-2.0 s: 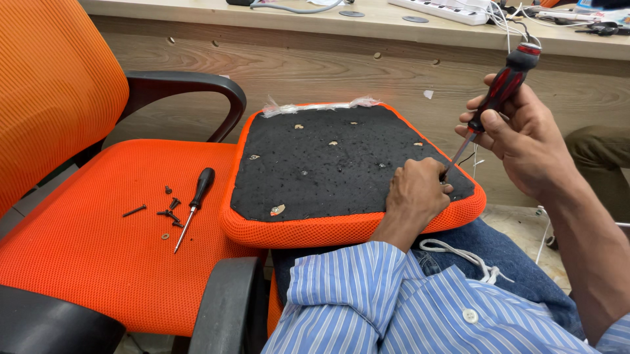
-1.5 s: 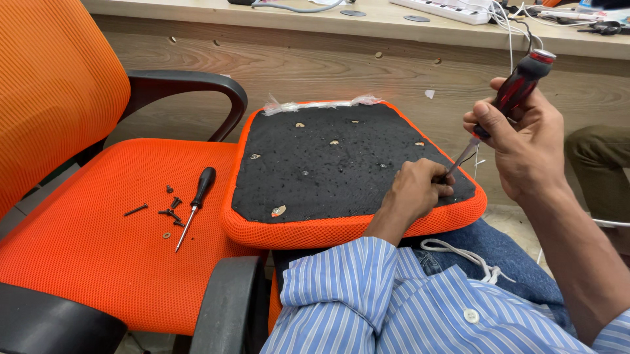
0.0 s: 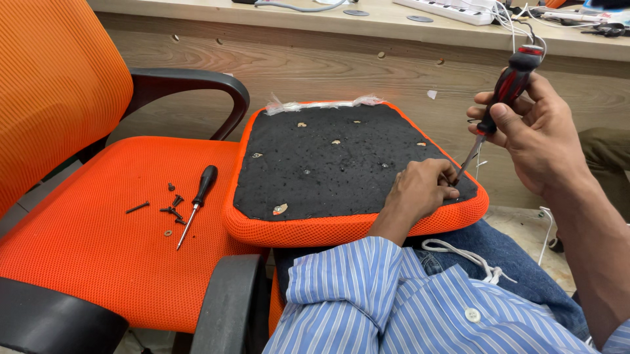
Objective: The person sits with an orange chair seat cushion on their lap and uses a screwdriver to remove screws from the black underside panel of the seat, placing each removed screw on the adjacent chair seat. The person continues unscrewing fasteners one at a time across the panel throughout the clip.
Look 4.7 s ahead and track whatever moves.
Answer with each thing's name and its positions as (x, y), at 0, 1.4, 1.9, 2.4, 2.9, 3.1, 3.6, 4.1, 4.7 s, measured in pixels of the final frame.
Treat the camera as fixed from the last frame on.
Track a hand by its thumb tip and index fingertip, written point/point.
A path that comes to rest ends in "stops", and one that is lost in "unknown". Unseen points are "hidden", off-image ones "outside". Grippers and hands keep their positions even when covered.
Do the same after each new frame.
right hand: (496, 108)/(497, 82) (471, 121)/(516, 85) (495, 113)/(499, 85) (491, 114)/(496, 79) (491, 110)/(503, 84) (484, 112)/(500, 82) (492, 109)/(501, 86) (490, 111)/(495, 86) (499, 109)/(511, 85)

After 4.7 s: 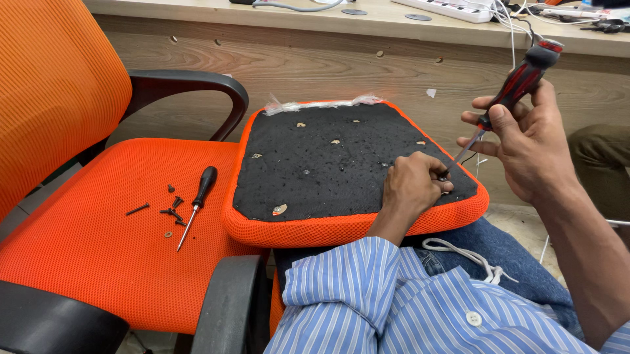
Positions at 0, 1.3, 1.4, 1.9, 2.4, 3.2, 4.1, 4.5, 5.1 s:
red and black screwdriver: (507, 98) (482, 99) (490, 97) (484, 95) (494, 96) (483, 95) (489, 97) (495, 96) (504, 102)
left hand: (451, 186)/(446, 176) (456, 188)/(446, 177) (455, 188)/(444, 175) (453, 186)/(444, 171) (449, 182)/(443, 170) (449, 179)/(445, 175) (458, 179)/(446, 171) (453, 172)/(448, 165) (457, 178)/(452, 172)
right hand: (497, 108)/(509, 84) (453, 117)/(489, 85) (463, 107)/(491, 89) (475, 103)/(492, 71) (495, 94)/(489, 81) (481, 103)/(489, 73) (466, 108)/(498, 79) (491, 99)/(493, 80) (475, 98)/(496, 76)

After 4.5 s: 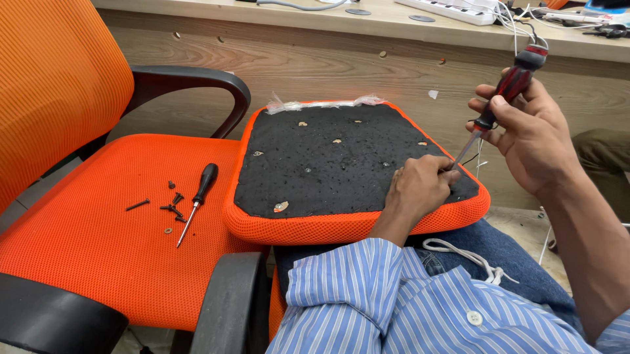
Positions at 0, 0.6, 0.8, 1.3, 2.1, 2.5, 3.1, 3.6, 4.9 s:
left hand: (458, 173)/(452, 166) (462, 180)/(456, 173) (458, 176)/(453, 172) (459, 184)/(454, 176) (462, 185)/(454, 183) (458, 178)/(453, 172) (459, 178)/(453, 174) (456, 185)/(453, 176) (454, 184)/(451, 175)
right hand: (497, 100)/(500, 81) (482, 100)/(503, 78) (508, 95)/(515, 77) (483, 107)/(525, 81) (495, 95)/(541, 63) (520, 84)/(545, 44) (515, 89)/(533, 47) (518, 90)/(539, 51) (509, 90)/(542, 52)

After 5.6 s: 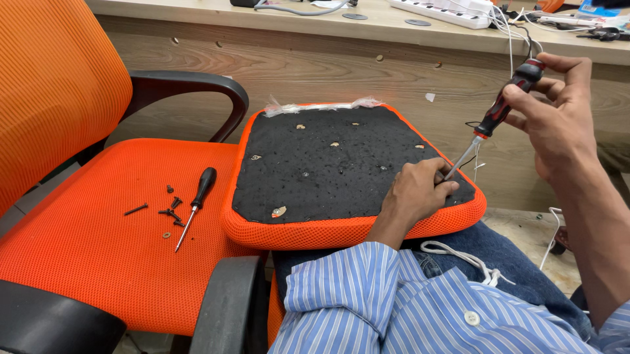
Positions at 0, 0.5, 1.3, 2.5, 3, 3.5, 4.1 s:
right hand: (510, 93)/(545, 61) (511, 82)/(536, 57) (509, 92)/(539, 59) (512, 96)/(537, 62) (526, 86)/(532, 59) (528, 87)/(535, 62) (502, 97)/(528, 54)

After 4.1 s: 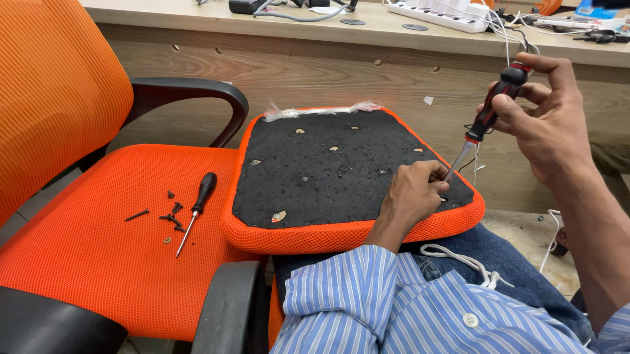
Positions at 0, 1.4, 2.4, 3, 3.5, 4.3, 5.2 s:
left hand: (447, 186)/(448, 180) (448, 186)/(452, 172) (457, 191)/(447, 182) (447, 186)/(451, 176) (455, 191)/(450, 178) (461, 190)/(449, 181) (453, 192)/(448, 183)
right hand: (495, 101)/(519, 60) (479, 99)/(516, 64) (482, 93)/(518, 58) (488, 104)/(526, 61) (474, 117)/(520, 65) (491, 95)/(505, 52) (468, 115)/(507, 65)

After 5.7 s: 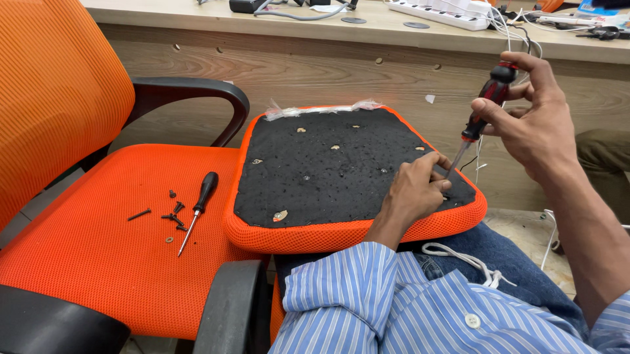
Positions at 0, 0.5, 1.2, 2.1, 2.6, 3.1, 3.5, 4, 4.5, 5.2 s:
right hand: (477, 109)/(506, 62) (476, 110)/(502, 59) (483, 101)/(508, 60) (480, 108)/(502, 61) (496, 97)/(500, 60) (495, 101)/(508, 58) (478, 100)/(503, 65) (481, 98)/(502, 69) (471, 102)/(490, 65) (490, 82)/(505, 63)

